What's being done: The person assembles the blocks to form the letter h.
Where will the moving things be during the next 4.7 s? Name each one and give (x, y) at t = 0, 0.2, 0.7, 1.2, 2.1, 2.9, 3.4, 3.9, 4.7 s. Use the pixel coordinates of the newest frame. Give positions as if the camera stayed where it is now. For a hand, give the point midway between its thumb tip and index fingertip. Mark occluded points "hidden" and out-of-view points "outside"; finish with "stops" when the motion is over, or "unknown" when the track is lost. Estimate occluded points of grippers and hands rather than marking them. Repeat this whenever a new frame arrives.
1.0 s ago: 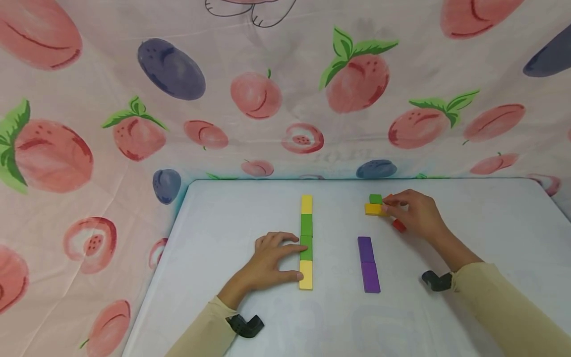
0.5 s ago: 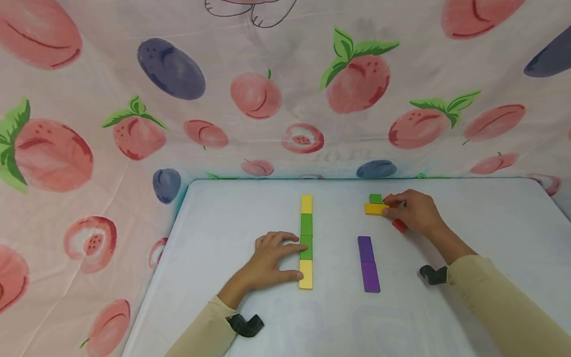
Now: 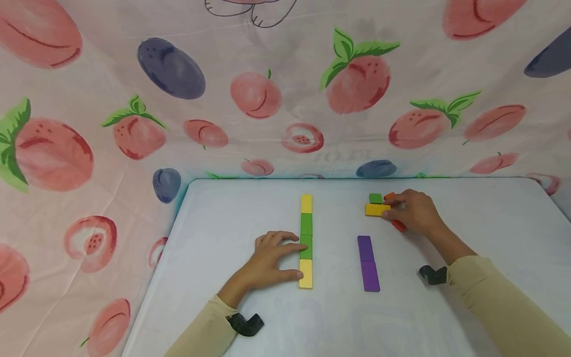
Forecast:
golden yellow rectangular block: (377, 210) (378, 211) (370, 213) (353, 211) (328, 220) (324, 219) stops
right hand: (385, 209) (385, 211) (377, 211) (360, 209) (334, 216) stops

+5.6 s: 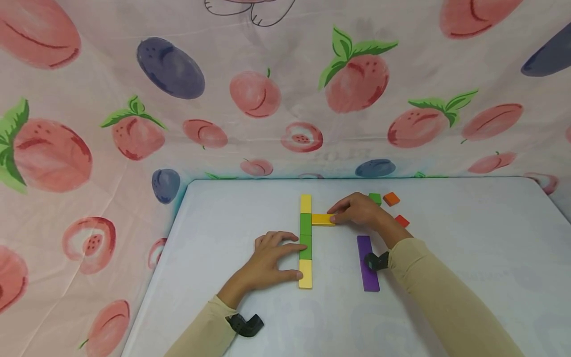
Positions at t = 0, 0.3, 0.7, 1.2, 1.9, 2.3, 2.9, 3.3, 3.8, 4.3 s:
small green square block: (376, 198) (376, 198) (376, 198) (376, 198) (374, 199) (374, 199) (375, 199) (375, 200) (373, 202) (359, 207)
right hand: (330, 217) (330, 216) (338, 205) (370, 187) (378, 195) (378, 197) (378, 197) (378, 198) (375, 199) (362, 205)

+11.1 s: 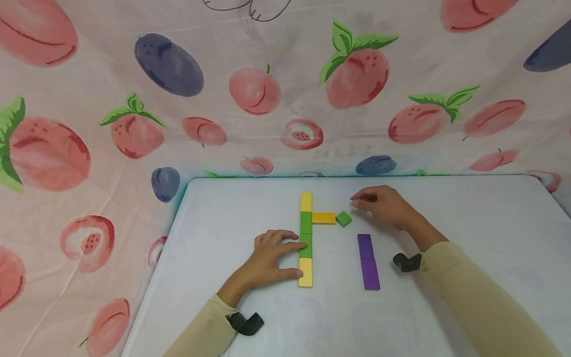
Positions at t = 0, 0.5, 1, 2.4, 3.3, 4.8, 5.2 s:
small orange square block: (395, 200) (395, 200) (394, 200) (390, 201) (367, 215) (359, 221) (360, 220)
right hand: (354, 202) (386, 186) (394, 195) (386, 197) (370, 212) (358, 217) (358, 215)

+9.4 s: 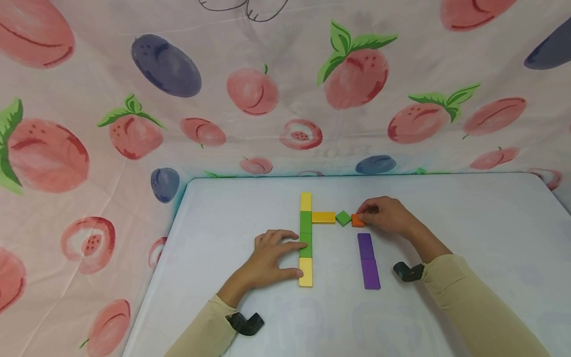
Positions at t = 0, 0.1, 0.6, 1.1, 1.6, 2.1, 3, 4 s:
right hand: (359, 217) (359, 217) (359, 215) (359, 213) (359, 214) (348, 213) (345, 215) (361, 216)

